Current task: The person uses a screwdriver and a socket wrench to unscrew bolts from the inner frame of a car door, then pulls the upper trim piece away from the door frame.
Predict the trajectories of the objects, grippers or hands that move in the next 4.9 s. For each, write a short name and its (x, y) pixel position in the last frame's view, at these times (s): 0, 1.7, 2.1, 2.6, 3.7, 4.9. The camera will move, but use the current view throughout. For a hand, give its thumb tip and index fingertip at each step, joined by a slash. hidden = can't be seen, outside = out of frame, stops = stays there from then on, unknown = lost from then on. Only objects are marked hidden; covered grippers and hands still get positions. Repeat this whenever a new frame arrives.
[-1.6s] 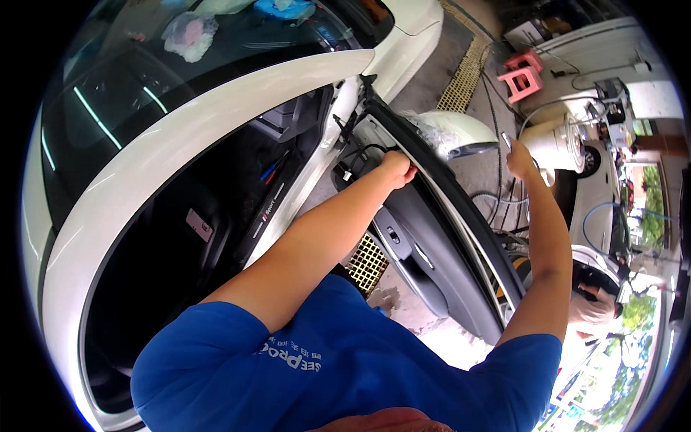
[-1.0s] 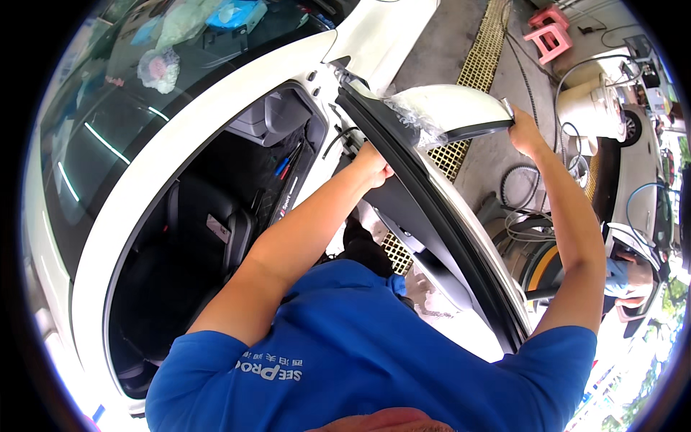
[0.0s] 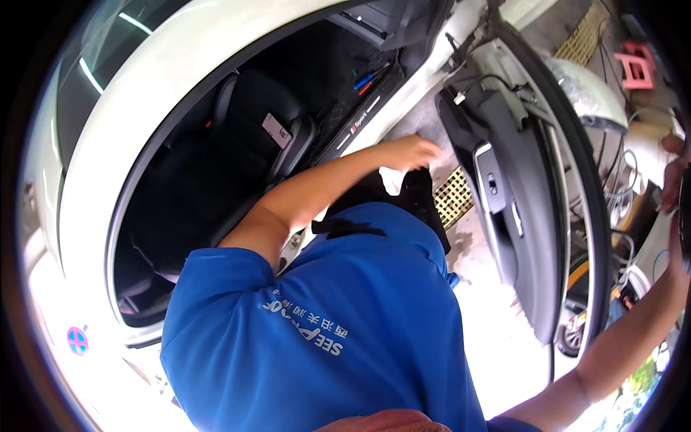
silver L-shaped socket wrench: hidden (434, 126) (457, 160) (552, 152) (557, 63) (513, 36)
left hand: (433, 158)/(437, 151) (316, 128)/(320, 117) (336, 114)/(343, 114) (472, 83)/(479, 70) (550, 103)/(570, 94) (526, 54)/(549, 51)
right hand: (665, 172)/(652, 151) (431, 136)/(425, 139) (443, 151)/(439, 150) (558, 156)/(560, 148) (550, 83)/(555, 88) (507, 46)/(523, 51)

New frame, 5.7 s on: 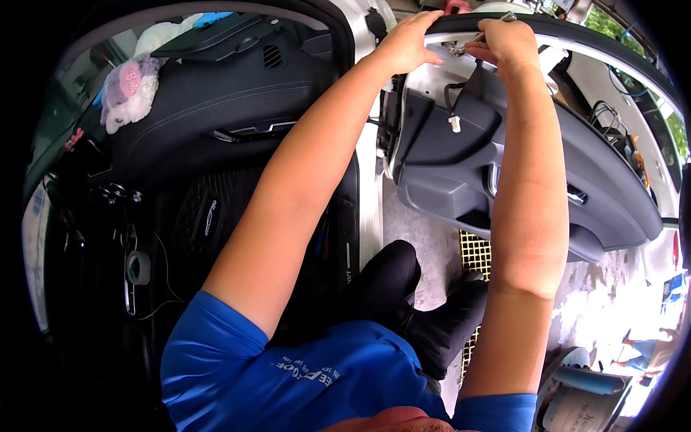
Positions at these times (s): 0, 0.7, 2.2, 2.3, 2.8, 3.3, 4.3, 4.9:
silver L-shaped socket wrench: (484, 35) (475, 36) (419, 115) (415, 118) (476, 117) (523, 64) (438, 39) (527, 67)
right hand: (479, 23)/(476, 32) (470, 31)/(468, 37) (420, 98)/(410, 107) (417, 99)/(405, 109) (474, 114)/(465, 113) (525, 58)/(530, 66) (460, 47)/(464, 45) (529, 59)/(527, 63)

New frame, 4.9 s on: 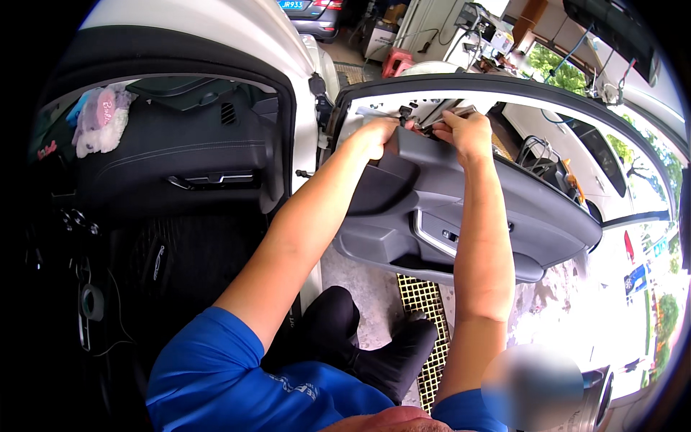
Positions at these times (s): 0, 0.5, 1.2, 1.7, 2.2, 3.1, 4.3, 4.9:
silver L-shaped socket wrench: (445, 119) (445, 119) (363, 109) (368, 97) (447, 117) (435, 115) (450, 122) (378, 99)
left hand: (414, 122)/(415, 127) (410, 117)/(413, 126) (404, 113)/(408, 118) (394, 111)/(402, 116) (411, 122)/(414, 124) (407, 119)/(412, 124) (409, 123)/(409, 124) (402, 112)/(407, 117)
right hand: (447, 111)/(445, 115) (445, 110)/(445, 111) (378, 120)/(377, 112) (372, 108)/(377, 103) (449, 111)/(446, 116) (435, 109)/(436, 112) (453, 117)/(453, 117) (385, 107)/(386, 98)

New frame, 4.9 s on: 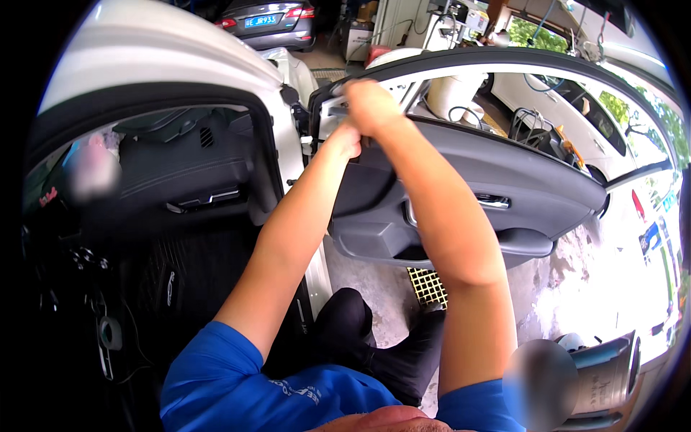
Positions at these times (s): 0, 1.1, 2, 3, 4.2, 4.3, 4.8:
silver L-shaped socket wrench: (345, 99) (419, 106) (435, 97) (475, 136) (444, 124) (446, 123) (418, 135)
right hand: (354, 106)/(353, 97) (422, 99)/(421, 99) (437, 95)/(441, 92) (483, 115)/(480, 117) (443, 129)/(448, 131) (445, 127)/(449, 129) (424, 143)/(433, 144)

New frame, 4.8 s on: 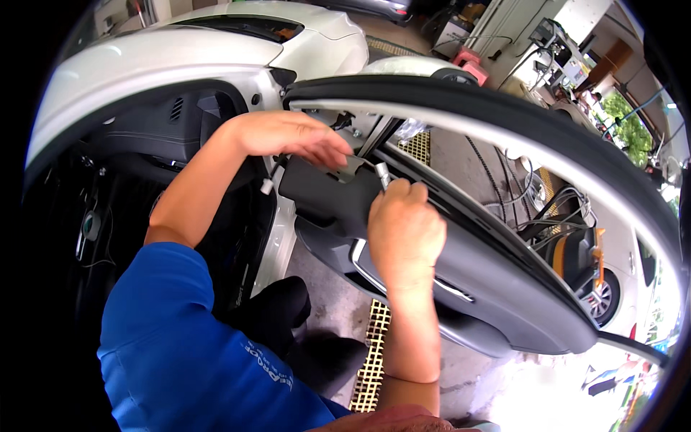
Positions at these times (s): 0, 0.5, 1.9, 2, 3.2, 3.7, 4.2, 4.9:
silver L-shaped socket wrench: (387, 184) (405, 193) (544, 93) (536, 102) (491, 119) stops
left hand: (326, 131)/(346, 151) (351, 145)/(362, 144) (372, 138)/(379, 140) (373, 137)/(381, 139) (379, 132)/(390, 138) (380, 127)/(389, 132) stops
right hand: (390, 196)/(399, 203) (402, 202)/(409, 205) (527, 85)/(522, 95) (521, 89)/(515, 99) (489, 97)/(473, 102) stops

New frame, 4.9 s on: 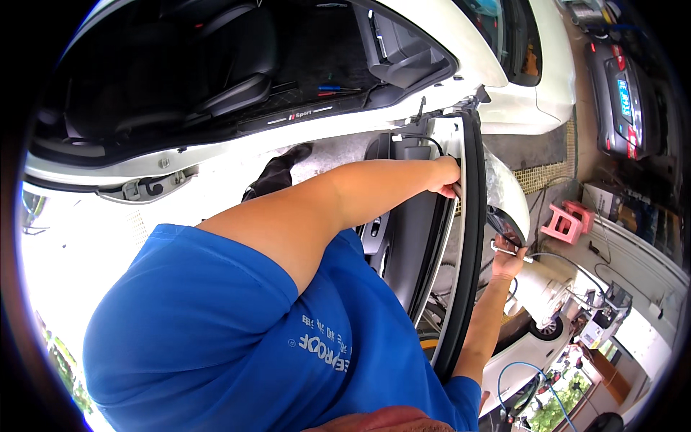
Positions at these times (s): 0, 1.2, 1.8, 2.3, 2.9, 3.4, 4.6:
left hand: (466, 175)/(467, 183) (464, 174)/(468, 181) (466, 173)/(468, 181) (466, 173)/(468, 181) (464, 176)/(467, 180) (452, 163)/(452, 164) (306, 90)/(309, 85)

